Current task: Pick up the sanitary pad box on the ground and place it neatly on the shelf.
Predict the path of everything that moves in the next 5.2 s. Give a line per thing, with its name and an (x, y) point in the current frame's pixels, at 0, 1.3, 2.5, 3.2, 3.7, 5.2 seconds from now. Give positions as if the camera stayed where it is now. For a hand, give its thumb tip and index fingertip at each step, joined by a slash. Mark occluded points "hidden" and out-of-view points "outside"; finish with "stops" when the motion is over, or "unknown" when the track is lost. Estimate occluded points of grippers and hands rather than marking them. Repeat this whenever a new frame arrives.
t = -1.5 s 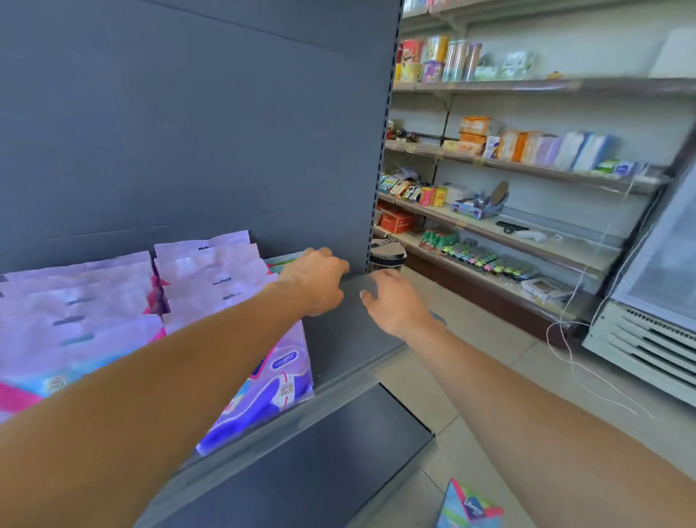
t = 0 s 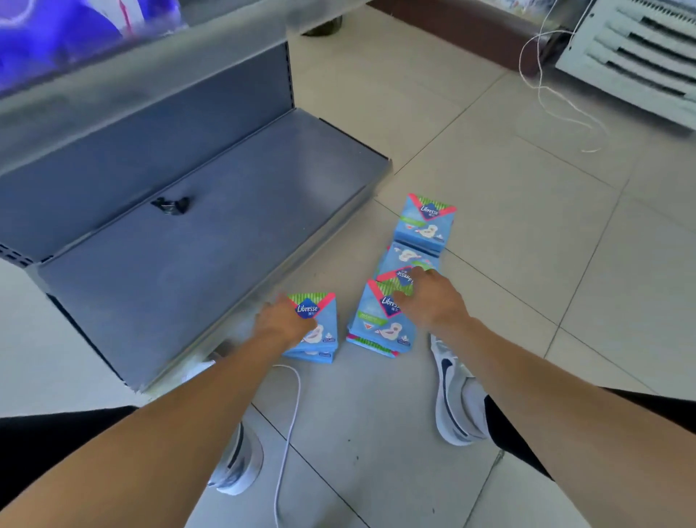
blue Libresse pad box: (312, 318) (303, 289) outside outside outside hidden
blue Libresse pad box: (383, 317) (388, 311) outside outside outside outside
left hand: (316, 325)/(295, 313) (297, 287)/(285, 285) outside outside outside outside
right hand: (394, 291)/(410, 281) (394, 311)/(408, 314) outside outside outside outside

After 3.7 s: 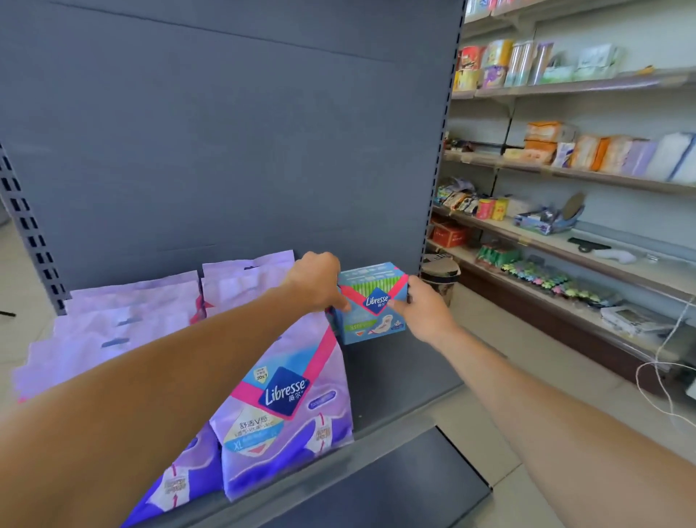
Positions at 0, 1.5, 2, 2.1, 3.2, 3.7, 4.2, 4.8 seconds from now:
blue Libresse pad box: (372, 306) (358, 336) stops
left hand: (351, 307)/(332, 285) (417, 338)/(417, 306) outside outside outside outside outside outside
right hand: (389, 300)/(393, 292) (465, 338)/(474, 304) outside outside outside outside outside outside

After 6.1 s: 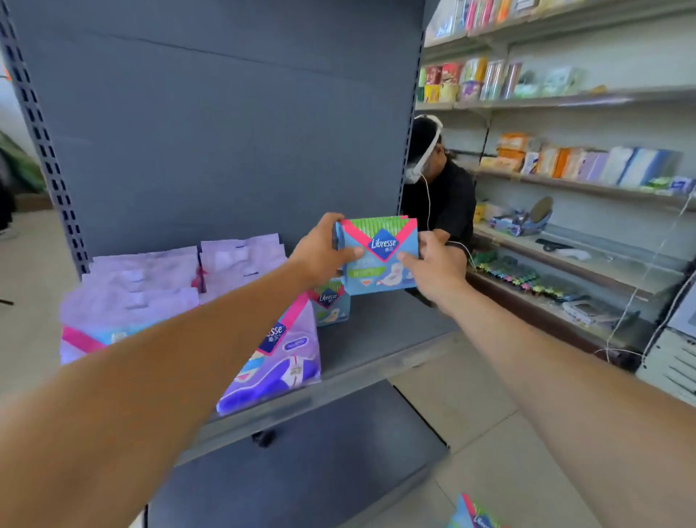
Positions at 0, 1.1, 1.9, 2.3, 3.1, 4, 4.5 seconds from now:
blue Libresse pad box: (340, 245) (359, 240) hidden hidden hidden (354, 278) (354, 278)
blue Libresse pad box: (380, 256) (367, 265) (359, 276) (361, 276) stops
left hand: (360, 253)/(346, 226) (356, 259)/(353, 242) (353, 264)/(345, 260) (363, 268)/(345, 256) (376, 289)/(372, 260) outside/(408, 470) outside/(458, 483)
right hand: (399, 256)/(401, 243) (372, 263)/(371, 235) (365, 273)/(364, 249) (370, 271)/(366, 252) (393, 277)/(400, 258) (457, 525)/(465, 495) (493, 519)/(518, 526)

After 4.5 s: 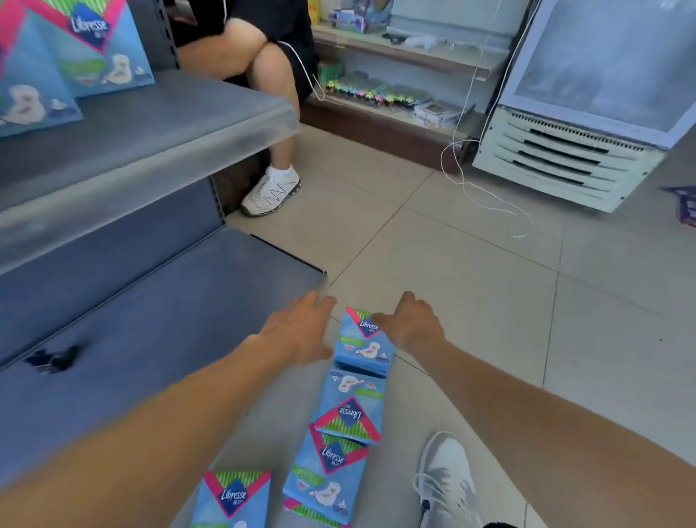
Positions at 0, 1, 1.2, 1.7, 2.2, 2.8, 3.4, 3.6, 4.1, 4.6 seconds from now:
blue Libresse pad box: (364, 337) (369, 338) (372, 336) (413, 343) (429, 340) (383, 154) outside outside outside outside
blue Libresse pad box: hidden hidden hidden (365, 341) (372, 333) (244, 107) outside outside outside outside
left hand: (331, 346)/(333, 296) (360, 352)/(348, 318) (361, 353)/(356, 320) (362, 341)/(336, 323) (358, 344)/(347, 338) (203, 134)/(179, 16) outside outside outside outside
right hand: (375, 315)/(400, 310) (376, 341)/(392, 343) (377, 336)/(389, 337) (425, 342)/(430, 343) (442, 338)/(447, 338) (417, 147)/(414, 133) outside outside outside outside

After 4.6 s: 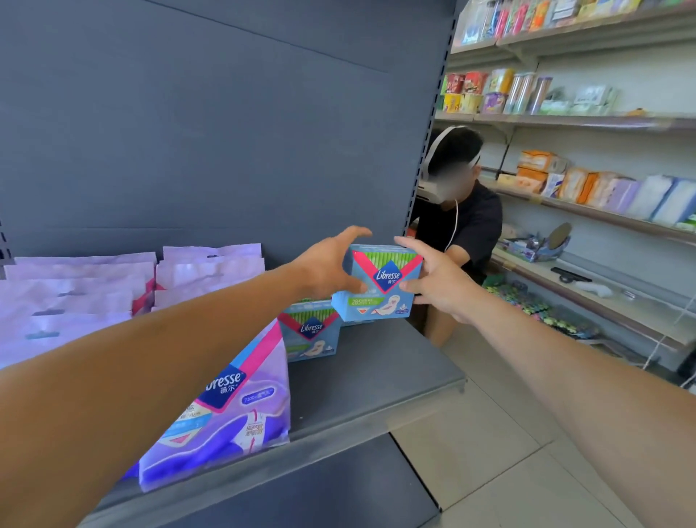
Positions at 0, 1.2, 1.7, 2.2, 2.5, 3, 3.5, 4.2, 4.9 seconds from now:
blue Libresse pad box: (384, 283) (365, 320) stops
blue Libresse pad box: (345, 285) (370, 289) (366, 288) (364, 295) hidden hidden hidden hidden hidden
left hand: (365, 290)/(369, 238) (355, 310)/(350, 299) (367, 323)/(355, 277) (361, 354)/(351, 296) (329, 415)/(332, 327) outside outside outside outside
right hand: (396, 287)/(394, 242) (374, 310)/(379, 283) (375, 316)/(377, 284) (390, 336)/(388, 298) (407, 397)/(402, 339) outside outside outside outside

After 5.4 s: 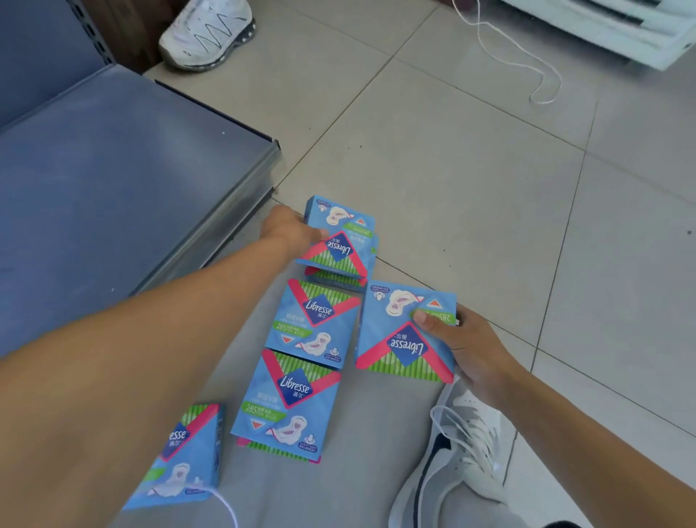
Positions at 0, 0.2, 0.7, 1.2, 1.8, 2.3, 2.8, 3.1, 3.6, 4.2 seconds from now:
blue Libresse pad box: (407, 332) (421, 308) hidden hidden hidden hidden hidden hidden hidden hidden
blue Libresse pad box: (339, 240) (347, 213) (286, 53) hidden hidden hidden hidden hidden hidden hidden
left hand: (331, 232)/(314, 233) (327, 213)/(315, 208) (270, 55)/outside unknown
right hand: (416, 314)/(412, 305) (435, 291)/(428, 278) unknown

